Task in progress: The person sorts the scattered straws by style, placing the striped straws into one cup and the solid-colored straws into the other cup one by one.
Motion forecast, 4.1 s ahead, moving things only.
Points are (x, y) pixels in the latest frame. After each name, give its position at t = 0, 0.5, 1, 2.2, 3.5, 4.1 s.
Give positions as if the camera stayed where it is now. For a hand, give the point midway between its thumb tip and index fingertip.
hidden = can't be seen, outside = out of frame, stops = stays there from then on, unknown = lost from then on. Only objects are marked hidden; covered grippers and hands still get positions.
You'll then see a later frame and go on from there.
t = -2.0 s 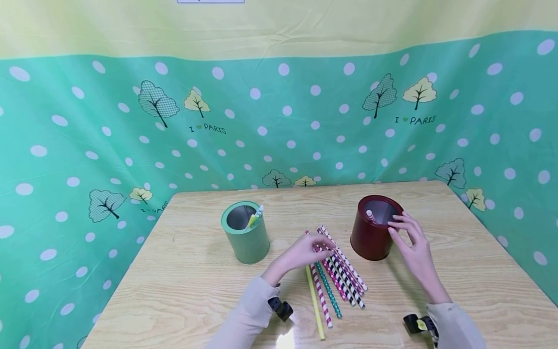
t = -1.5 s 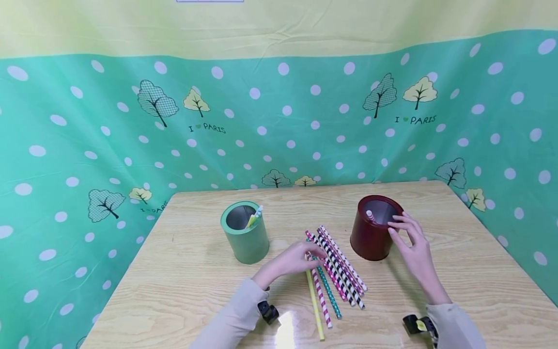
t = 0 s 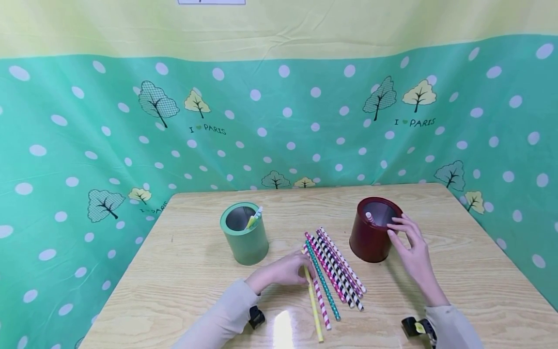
yellow straw: (313, 300) (314, 295) (312, 296) (315, 293) (317, 255) (320, 232)
left hand: (309, 284) (307, 286) (306, 288) (309, 285) (308, 256) (315, 239)

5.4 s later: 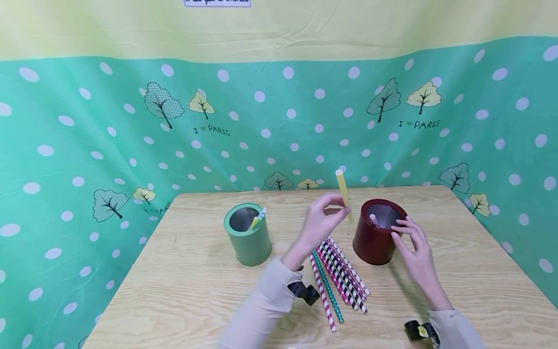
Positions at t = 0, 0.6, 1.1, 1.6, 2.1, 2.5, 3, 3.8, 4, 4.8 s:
yellow straw: (345, 197) (356, 195) (363, 197) (363, 199) (369, 214) stops
left hand: (347, 206) (359, 202) (364, 200) (365, 202) (354, 211) (345, 223) (341, 238) (333, 256) (330, 260) (322, 273)

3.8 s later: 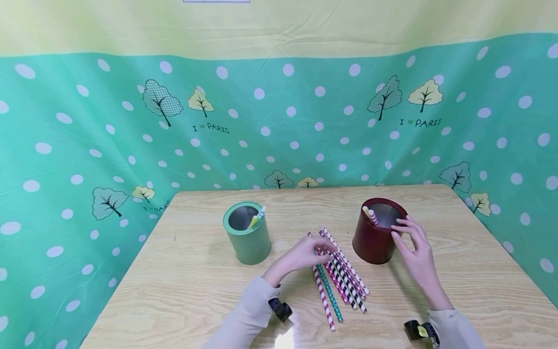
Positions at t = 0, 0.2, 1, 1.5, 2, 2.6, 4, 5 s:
pink and white striped straw: (321, 290) (321, 290) (321, 290) (321, 290) (322, 290) (323, 288) (325, 281) (335, 261)
left hand: (333, 256) (330, 260) (321, 272) (317, 277) (316, 279) (315, 283) (316, 277) (323, 258)

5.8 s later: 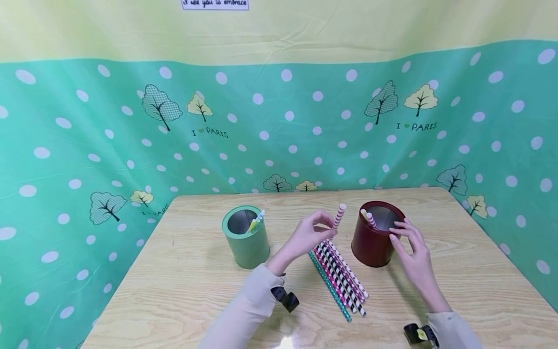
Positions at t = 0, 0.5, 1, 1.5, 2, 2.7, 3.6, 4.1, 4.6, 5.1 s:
pink and white striped straw: (337, 222) (343, 203) (349, 196) (359, 199) (364, 198) (365, 201) (367, 216) stops
left hand: (334, 230) (343, 211) (353, 205) (361, 204) (365, 203) (365, 205) (345, 220) (337, 240) (330, 255) (326, 266)

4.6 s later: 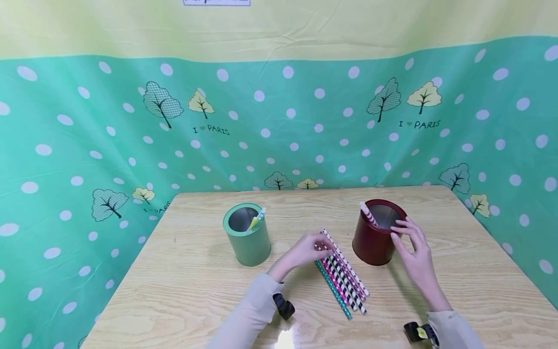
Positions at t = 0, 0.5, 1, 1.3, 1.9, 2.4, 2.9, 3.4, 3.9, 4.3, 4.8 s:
teal polka-dot straw: (330, 283) (330, 283) (330, 283) (328, 281) (326, 282) (327, 282) (327, 281) (331, 277) (334, 265) (334, 255) (335, 238)
left hand: (331, 253) (326, 265) (324, 273) (323, 275) (321, 278) (320, 281) (320, 279) (322, 272) (324, 262) (326, 254) (331, 243)

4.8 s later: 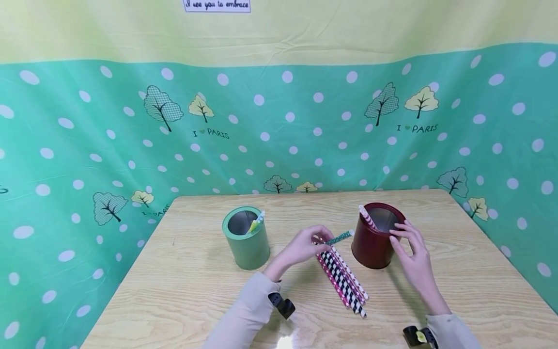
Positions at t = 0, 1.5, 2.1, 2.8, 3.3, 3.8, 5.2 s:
teal polka-dot straw: (334, 240) (341, 201) (351, 199) (358, 202) (360, 204) (358, 207) (370, 216)
left hand: (330, 246) (342, 205) (353, 205) (359, 205) (362, 206) (362, 210) (337, 255)

